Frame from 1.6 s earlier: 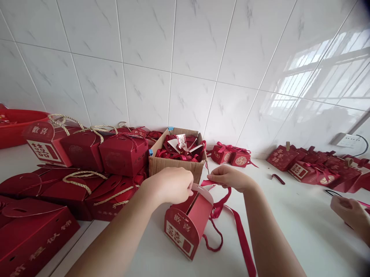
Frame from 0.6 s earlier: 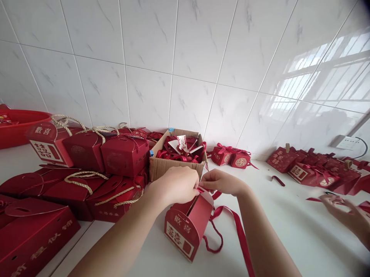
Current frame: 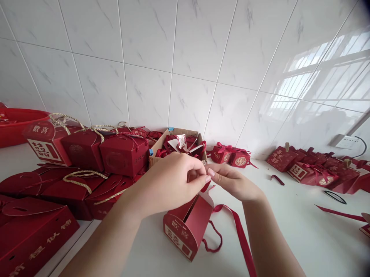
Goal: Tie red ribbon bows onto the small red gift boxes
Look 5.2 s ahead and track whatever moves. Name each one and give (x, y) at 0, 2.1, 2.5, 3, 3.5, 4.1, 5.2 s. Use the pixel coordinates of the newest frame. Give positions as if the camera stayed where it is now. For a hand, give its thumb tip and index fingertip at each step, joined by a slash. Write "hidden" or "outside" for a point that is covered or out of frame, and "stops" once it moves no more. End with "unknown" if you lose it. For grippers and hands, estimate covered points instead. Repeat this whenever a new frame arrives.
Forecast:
small red gift box with cord handle: (188, 223) (201, 220) (202, 222) (198, 224) (198, 228) (208, 222) (185, 206)
long red satin ribbon: (227, 208) (230, 214) (227, 213) (221, 213) (222, 216) (235, 232) (208, 195)
left hand: (210, 176)/(198, 191) (199, 223)/(198, 218) (186, 205)/(192, 209) (184, 200)/(190, 201) (186, 221)/(181, 211) (186, 196)/(186, 201) (179, 159)/(174, 166)
right hand: (209, 170)/(205, 187) (217, 193)/(221, 185) (207, 187)/(205, 189) (205, 203)/(201, 203) (200, 207)/(194, 207) (199, 193)/(193, 196) (204, 195)/(202, 187)

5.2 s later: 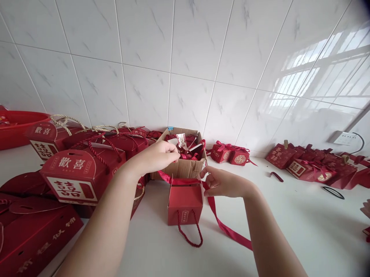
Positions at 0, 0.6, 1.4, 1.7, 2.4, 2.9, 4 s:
small red gift box with cord handle: (186, 202) (191, 216) stops
long red satin ribbon: (207, 191) (196, 183) (192, 184) (190, 183) (189, 185) (189, 184) (189, 191)
left hand: (179, 157)/(174, 164) (177, 141)/(164, 145) (156, 131)/(143, 133) (150, 132)/(133, 130) (158, 125)/(154, 111) (170, 124)/(157, 122) (191, 141)/(186, 120)
right hand: (203, 192)/(202, 184) (209, 184)/(213, 190) (216, 184)/(230, 192) (222, 184)/(244, 189) (237, 148)/(232, 158) (249, 141)/(231, 144) (252, 147)/(243, 143)

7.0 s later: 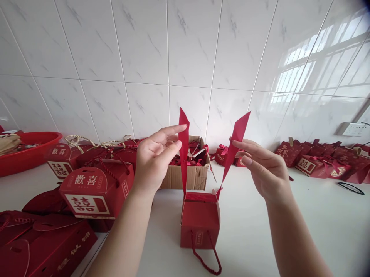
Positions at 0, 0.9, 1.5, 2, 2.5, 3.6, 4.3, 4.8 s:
long red satin ribbon: (201, 197) (203, 197) (218, 154) (217, 159) (213, 158) (204, 169) (204, 192) (203, 197)
left hand: (181, 142)/(185, 127) (184, 144)/(189, 129) (212, 158)/(209, 137) (213, 162)/(204, 137) (211, 158)/(201, 139) (204, 149)/(208, 152) (155, 183)/(169, 177) (151, 205)/(165, 203)
right hand: (243, 158)/(238, 145) (245, 153)/(239, 143) (222, 156)/(221, 141) (219, 162)/(214, 156) (215, 164)/(212, 160) (221, 167)/(207, 169) (253, 190)/(252, 197) (260, 221)/(268, 229)

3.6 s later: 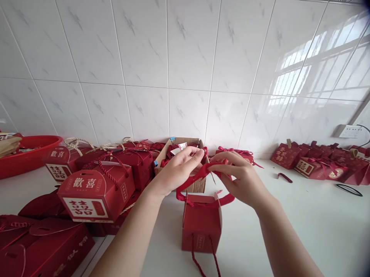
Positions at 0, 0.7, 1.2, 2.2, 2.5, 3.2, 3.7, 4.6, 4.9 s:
long red satin ribbon: (203, 172) (203, 195) (203, 200) (201, 204) (201, 205) (199, 211) (200, 210) (200, 212) (202, 214)
left hand: (203, 151)/(207, 154) (155, 186)/(168, 180) (151, 208)/(165, 206) (150, 222)/(165, 212) (179, 203)/(178, 205) (185, 199)/(182, 212) (183, 199)/(185, 207) (183, 204)/(185, 209) (186, 208)/(184, 216)
right hand: (220, 170)/(207, 171) (253, 193)/(251, 199) (260, 224)/(268, 232) (276, 227)/(275, 234) (242, 194)/(238, 198) (214, 213)/(228, 227) (218, 217)/(236, 228) (221, 210)/(232, 228) (228, 210)/(242, 226)

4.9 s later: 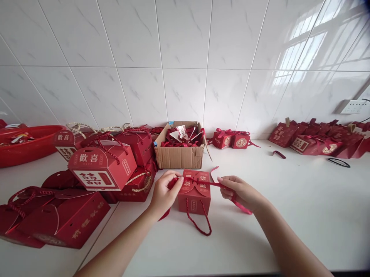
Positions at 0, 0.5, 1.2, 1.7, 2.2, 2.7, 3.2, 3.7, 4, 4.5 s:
small red gift box with cord handle: (194, 194) (194, 194) (194, 194) (194, 194) (194, 194) (194, 194) (194, 194) (194, 194) (194, 194) (202, 205)
long red satin ribbon: (196, 182) (205, 179) (215, 177) (208, 177) (205, 170) (202, 175) stops
left hand: (182, 177)/(181, 184) (192, 181)/(192, 180) (218, 168)/(217, 169) (195, 183)/(190, 196) (207, 156)/(213, 160) (198, 175)/(197, 178) (200, 182)/(201, 181) (199, 182)/(200, 180) (194, 177)/(197, 178) (201, 184)/(201, 185)
right hand: (218, 177)/(230, 190) (225, 176)/(218, 175) (213, 178)/(209, 179) (212, 176)/(210, 183) (201, 184)/(204, 191) (205, 175)/(209, 176) (205, 180)/(201, 179) (204, 182)/(201, 183) (204, 183)/(203, 189) (204, 181)/(199, 187)

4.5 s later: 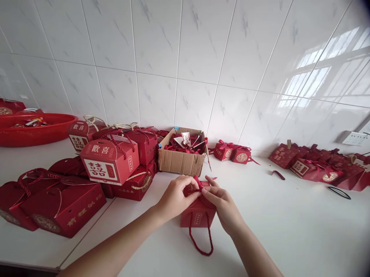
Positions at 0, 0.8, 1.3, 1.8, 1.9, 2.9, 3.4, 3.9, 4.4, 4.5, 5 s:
small red gift box with cord handle: (198, 209) (194, 220) (193, 220) (192, 220) (191, 222) (191, 221) (192, 221) stops
long red satin ribbon: (198, 184) (196, 201) (195, 200) (194, 200) (191, 203) (189, 210) (189, 210) (195, 203) (196, 201) stops
left hand: (199, 191)/(198, 192) (189, 198)/(190, 194) (190, 198)/(192, 193) (190, 197)/(192, 190) (189, 196)/(191, 187) (188, 196)/(190, 190) (194, 198)/(188, 203) (190, 194)/(184, 198) (197, 191)/(188, 199) (198, 192)/(186, 198) (199, 193)/(188, 198)
right hand: (202, 188)/(196, 193) (205, 195)/(203, 190) (219, 203)/(214, 198) (202, 193)/(197, 185) (204, 196)/(192, 196) (201, 205)/(185, 207) (202, 204)/(186, 208) (207, 196)/(192, 200) (204, 189)/(204, 184) (205, 190)/(204, 181) (207, 192)/(203, 186)

